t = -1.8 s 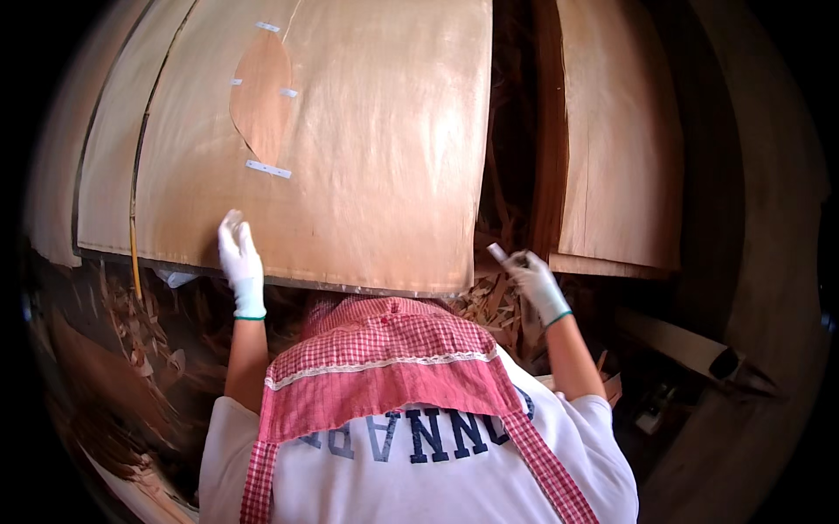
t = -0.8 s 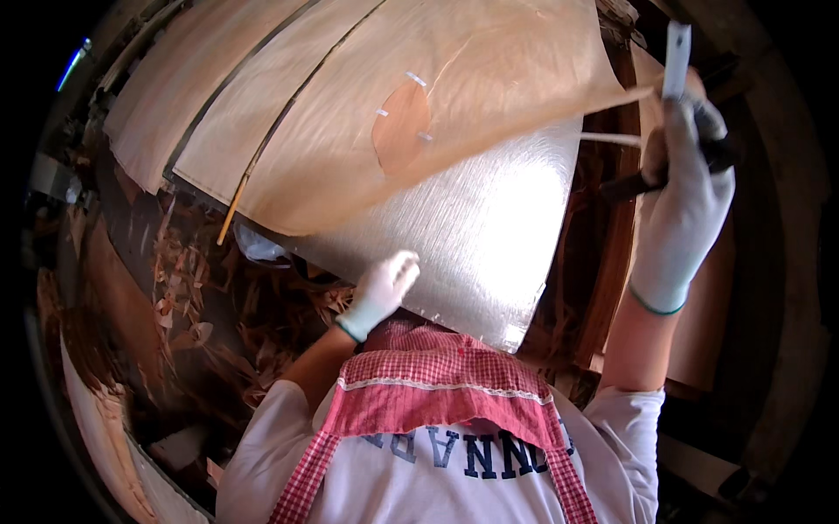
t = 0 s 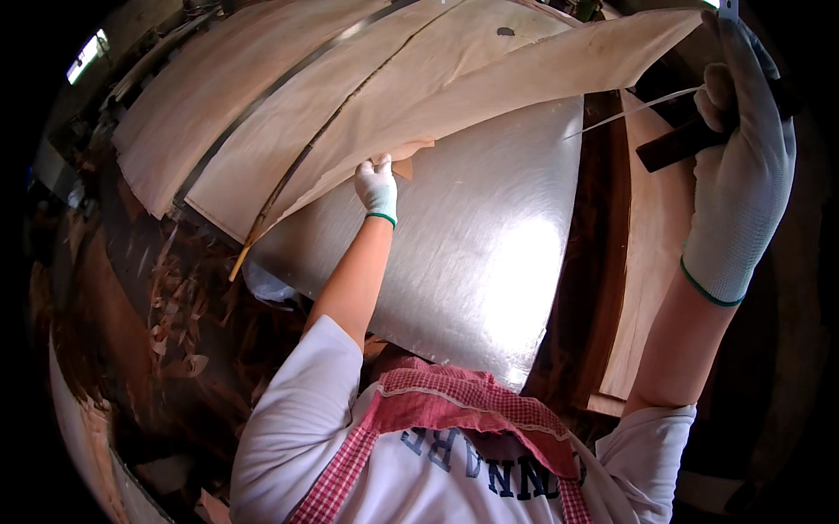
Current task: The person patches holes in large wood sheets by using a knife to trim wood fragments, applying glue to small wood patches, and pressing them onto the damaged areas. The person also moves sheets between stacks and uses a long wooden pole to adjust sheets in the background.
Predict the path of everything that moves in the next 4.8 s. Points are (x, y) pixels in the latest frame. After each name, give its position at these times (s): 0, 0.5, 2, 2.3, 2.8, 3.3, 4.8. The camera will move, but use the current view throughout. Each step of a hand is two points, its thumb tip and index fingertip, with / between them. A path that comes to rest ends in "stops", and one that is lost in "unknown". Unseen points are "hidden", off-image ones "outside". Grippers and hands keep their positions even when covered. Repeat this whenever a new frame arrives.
large pale veneer sheet: (426, 85) (424, 90) (432, 81) (427, 87) (435, 91) (434, 87) (455, 168)
black-handled knife: (705, 131) (699, 133) (688, 106) (672, 104) (674, 112) (676, 145) (615, 418)
white paper tape strip: (728, 13) (721, 12) hidden outside outside (707, 27) (599, 411)
small jagged veneer scrap: (404, 157) (408, 174) (427, 176) (435, 186) (429, 191) (443, 240) hidden
left hand: (388, 156)/(378, 161) (376, 189)/(374, 181) (388, 181)/(387, 183) (387, 186)/(389, 187) (386, 196)/(388, 195) (405, 212)/(408, 217) (333, 369)/(327, 364)
right hand: (723, 85)/(713, 24) (707, 76)/(689, 14) (696, 54)/outside (701, 52)/(673, 1) (694, 65)/(671, 14) (696, 84)/(679, 56) (605, 416)/(605, 417)

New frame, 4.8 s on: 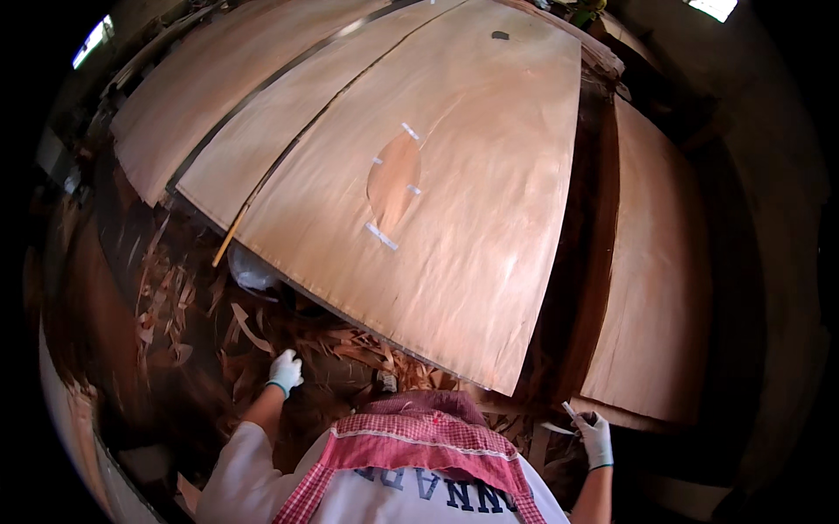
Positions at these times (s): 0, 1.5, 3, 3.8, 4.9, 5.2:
long reddish veneer strip: hidden outside outside (609, 246) (531, 83) (503, 84)
black-handled knife: (587, 419) (488, 440) (613, 281) (688, 242) (546, 58) (509, 57)
white paper tape strip: (570, 411) hidden (641, 257) hidden hidden hidden
left hand: (304, 361)/(299, 356) outside outside (550, 227)/(542, 224) (489, 85)/(479, 76) (493, 66)/(484, 58)
right hand: (577, 417)/(576, 418) (494, 448)/(484, 440) (636, 236)/(630, 235) (684, 233)/(684, 229) (543, 55)/(545, 57) (507, 55)/(507, 55)

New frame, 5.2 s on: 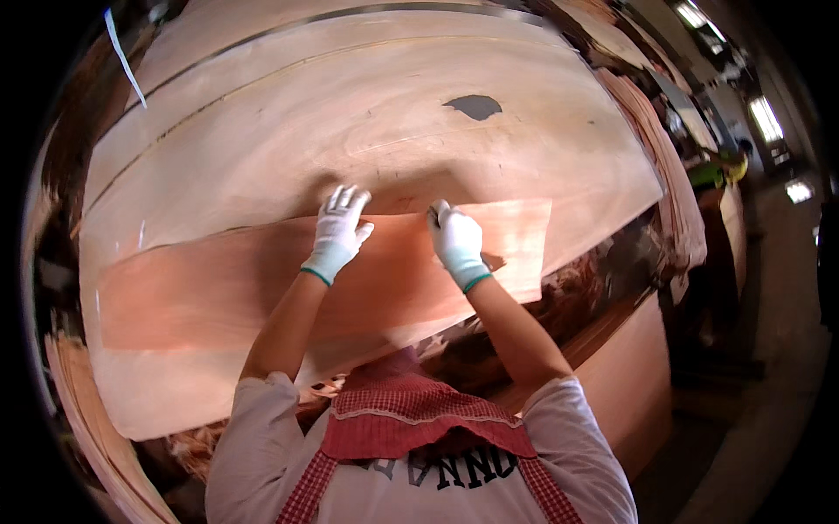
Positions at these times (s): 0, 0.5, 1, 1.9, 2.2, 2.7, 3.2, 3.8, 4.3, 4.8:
long reddish veneer strip: (334, 275) (341, 264) (329, 265) (315, 270) (315, 266) (328, 260) (322, 260) (370, 276) (570, 101) (632, 100)
black-handled knife: (437, 219) (534, 228) (536, 201) (480, 192) (364, 223) (502, 188) (529, 222) (600, 281) (683, 142) (699, 131)
left hand: (368, 223)/(364, 196) (361, 212)/(360, 200) (355, 216)/(346, 204) (368, 225)/(346, 210) (367, 219)/(341, 201) (366, 220)/(345, 204) (368, 236)/(367, 221) (197, 244)/(197, 252) (354, 13)/(346, 14) (519, 78)/(476, 71)
right hand: (431, 213)/(438, 211) (518, 214)/(519, 215) (523, 197)/(526, 198) (489, 195)/(490, 192) (373, 213)/(373, 209) (491, 190)/(493, 178) (520, 221)/(520, 214) (589, 287)/(584, 276) (679, 125)/(671, 129) (691, 130)/(689, 129)

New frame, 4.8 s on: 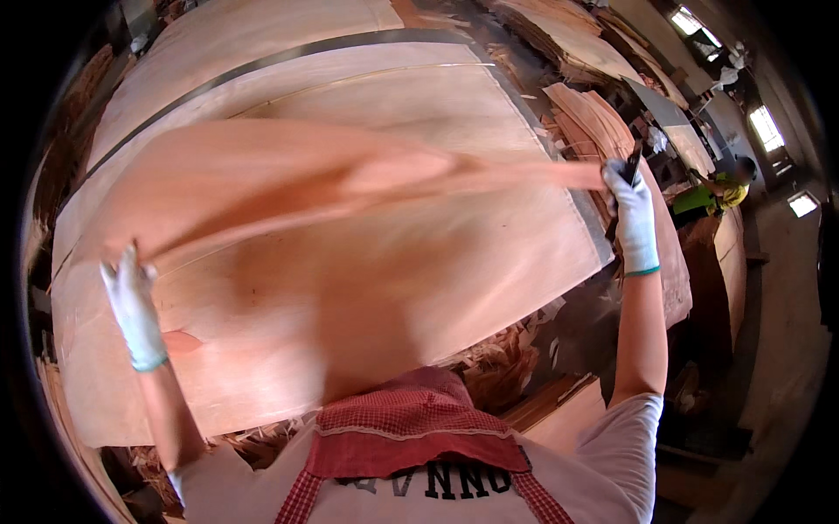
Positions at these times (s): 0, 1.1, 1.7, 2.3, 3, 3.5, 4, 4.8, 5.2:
long reddish veneer strip: (328, 177) (410, 206) (382, 228) (371, 231) (373, 223) (379, 227) (392, 235) (265, 213) (243, 227)
black-handled knife: (629, 170) (580, 200) (497, 190) (408, 198) (407, 192) (523, 162) (580, 224) (552, 118) (387, 130)
left hand: (130, 253)/(122, 245) (243, 294)/(238, 295) (407, 212)/(400, 202) (401, 190)/(392, 179) (416, 191)/(393, 173) (415, 185)/(400, 173) (372, 239)/(369, 224) (181, 202)/(181, 202) (185, 215)/(182, 197)
right hand: (609, 171)/(608, 168) (566, 190)/(563, 188) (499, 196)/(492, 193) (418, 201)/(423, 199) (415, 189)/(415, 186) (513, 168)/(517, 161) (570, 225)/(568, 218) (543, 111)/(544, 99) (378, 126)/(378, 121)

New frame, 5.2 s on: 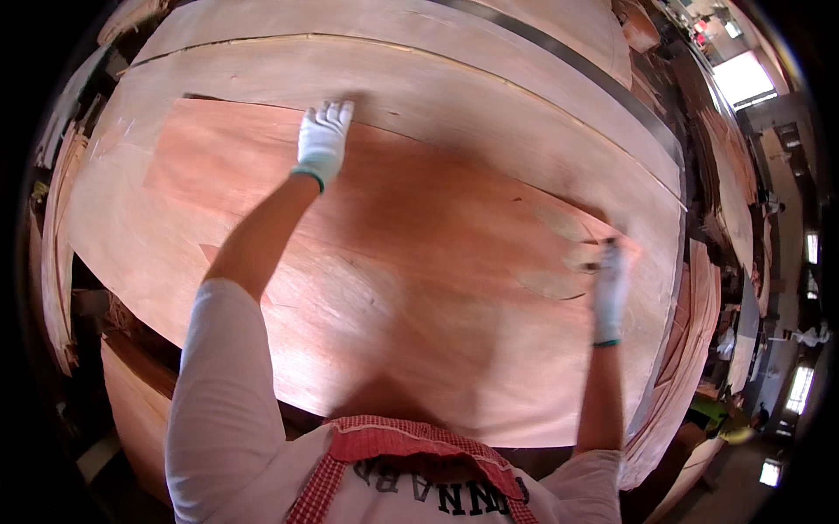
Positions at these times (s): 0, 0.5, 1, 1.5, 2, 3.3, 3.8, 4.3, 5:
long reddish veneer strip: (393, 203) (363, 206) (374, 213) (351, 211) (391, 225) (434, 214) (438, 211) (402, 241) (212, 260)
black-handled knife: (608, 255) (330, 171) (459, 257) (310, 147) (543, 292) (737, 348) hidden hidden (403, 480)
left hand: (334, 135)/(342, 111) (305, 151)/(303, 130) (315, 152)/(309, 130) (320, 163)/(293, 122) (312, 154)/(303, 128) (308, 164)/(310, 159) (281, 230)/(278, 222) (213, 211)/(222, 196) (64, 199)/(69, 184)
right hand: (607, 247)/(606, 234) (339, 180)/(345, 178) (470, 261)/(476, 258) (325, 153)/(333, 146) (548, 281)/(555, 269) (730, 336)/(735, 329) unknown

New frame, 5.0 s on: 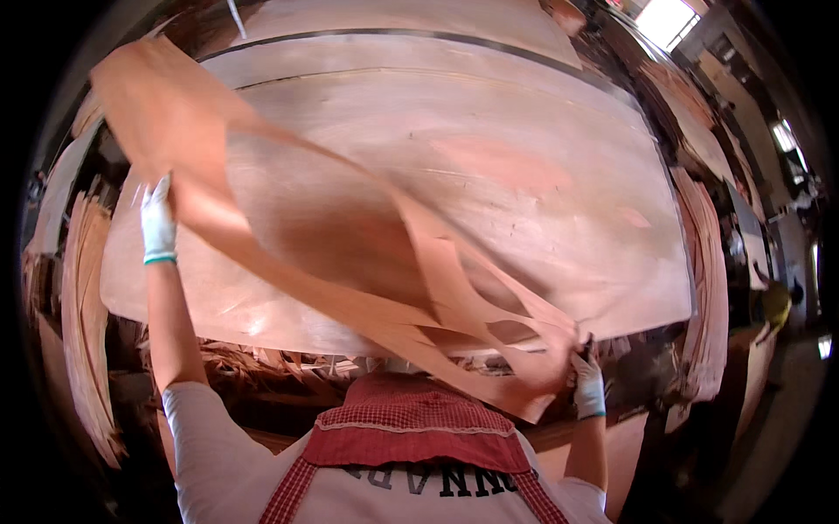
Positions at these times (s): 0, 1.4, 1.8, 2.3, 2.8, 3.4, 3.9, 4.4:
long reddish veneer strip: (328, 262) (315, 313) (297, 294) stops
black-handled knife: (586, 354) (545, 488) (589, 441) (521, 390) (378, 294) (450, 264) (539, 275) (624, 305)
white paper tape strip: hidden (515, 484) (573, 420) (501, 372) (352, 261) (427, 240) (519, 259) (616, 284)
left hand: (163, 180)/(168, 167) (462, 380)/(468, 369) (554, 424)/(560, 412) (497, 364)/(501, 359) (340, 234)/(338, 231) (370, 215)/(366, 198) (439, 200)/(435, 186) (615, 279)/(616, 280)
right hand: (575, 352)/(576, 355) (546, 475)/(526, 487) (582, 436)/(576, 426) (505, 390)/(505, 390) (367, 291)/(369, 296) (437, 258)/(437, 267) (529, 271)/(528, 275) (620, 300)/(619, 297)

